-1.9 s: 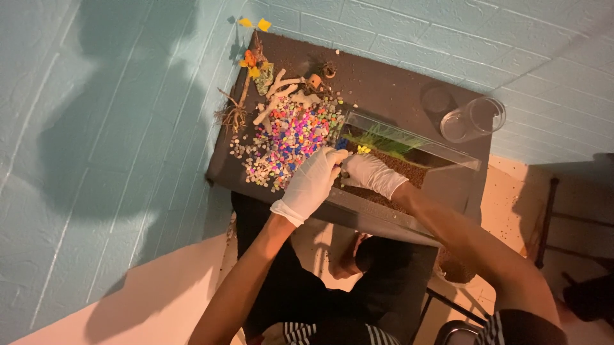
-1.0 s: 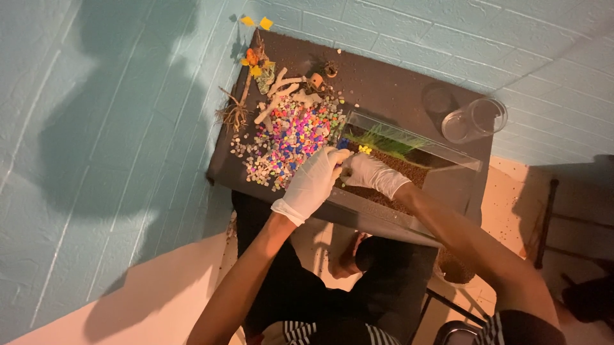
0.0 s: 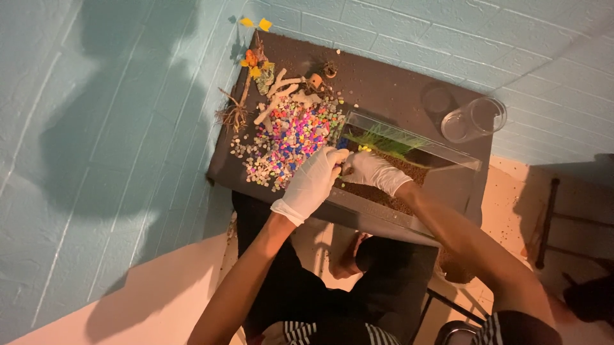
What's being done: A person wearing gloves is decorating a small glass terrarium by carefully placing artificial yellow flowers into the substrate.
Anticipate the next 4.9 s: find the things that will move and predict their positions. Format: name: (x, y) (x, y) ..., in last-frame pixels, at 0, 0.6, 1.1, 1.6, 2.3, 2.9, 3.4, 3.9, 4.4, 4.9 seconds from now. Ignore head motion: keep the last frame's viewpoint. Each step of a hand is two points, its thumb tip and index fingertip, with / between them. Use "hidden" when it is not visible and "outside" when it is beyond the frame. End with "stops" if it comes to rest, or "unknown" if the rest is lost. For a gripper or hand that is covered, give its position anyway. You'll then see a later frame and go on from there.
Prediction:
left hand: (339, 170)/(343, 153) (333, 165)/(335, 149) (273, 169)/(271, 155) (281, 167)/(279, 161) stops
right hand: (347, 180)/(348, 171) (345, 167)/(348, 160) (349, 162)/(355, 161) (349, 161)/(351, 158) (348, 177)/(323, 176) (353, 171)/(327, 174) (356, 172)/(329, 174) (358, 171)/(329, 174) (362, 171)/(330, 174) (362, 173)/(338, 178)

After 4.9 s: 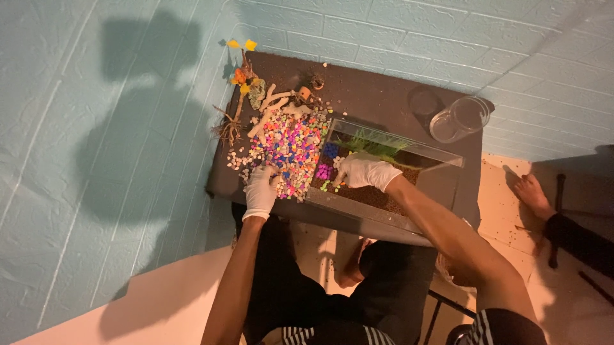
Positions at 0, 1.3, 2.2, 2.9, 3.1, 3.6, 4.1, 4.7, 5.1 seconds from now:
right hand: (355, 178)/(333, 184) (345, 185)/(336, 179) (344, 185)/(344, 182) (338, 190)/(320, 187) (339, 189)/(322, 187) (349, 188)/(320, 191) (351, 186)/(322, 189) (341, 189)/(322, 193) (346, 184)/(327, 191)

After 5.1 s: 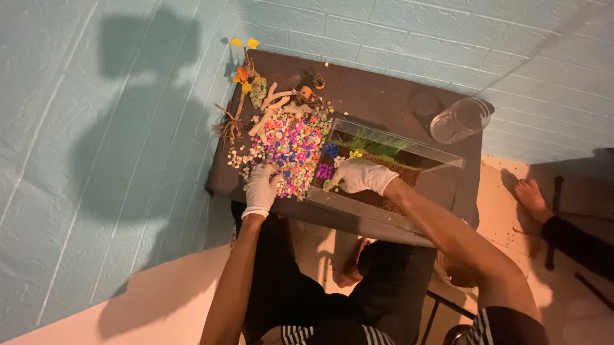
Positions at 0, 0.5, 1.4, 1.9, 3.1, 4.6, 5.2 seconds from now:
right hand: (346, 183)/(326, 190) (346, 185)/(326, 192) (342, 183)/(334, 179) (348, 186)/(338, 182) (354, 179)/(326, 182) (358, 176)/(341, 182) (358, 178)/(346, 184)

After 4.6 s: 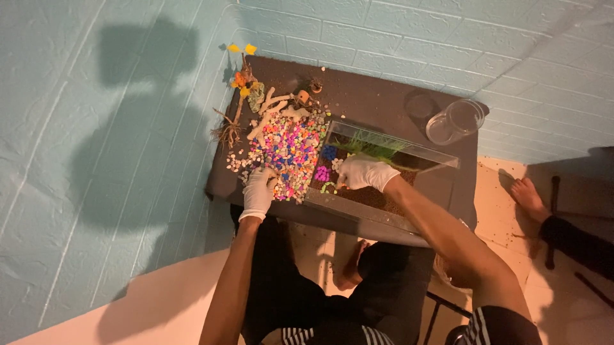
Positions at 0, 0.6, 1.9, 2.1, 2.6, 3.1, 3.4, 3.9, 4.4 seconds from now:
right hand: (355, 178)/(339, 185) (355, 180)/(344, 186) (346, 182)/(325, 185) (346, 183)/(323, 185) (351, 181)/(332, 185) (352, 185)/(322, 190) stops

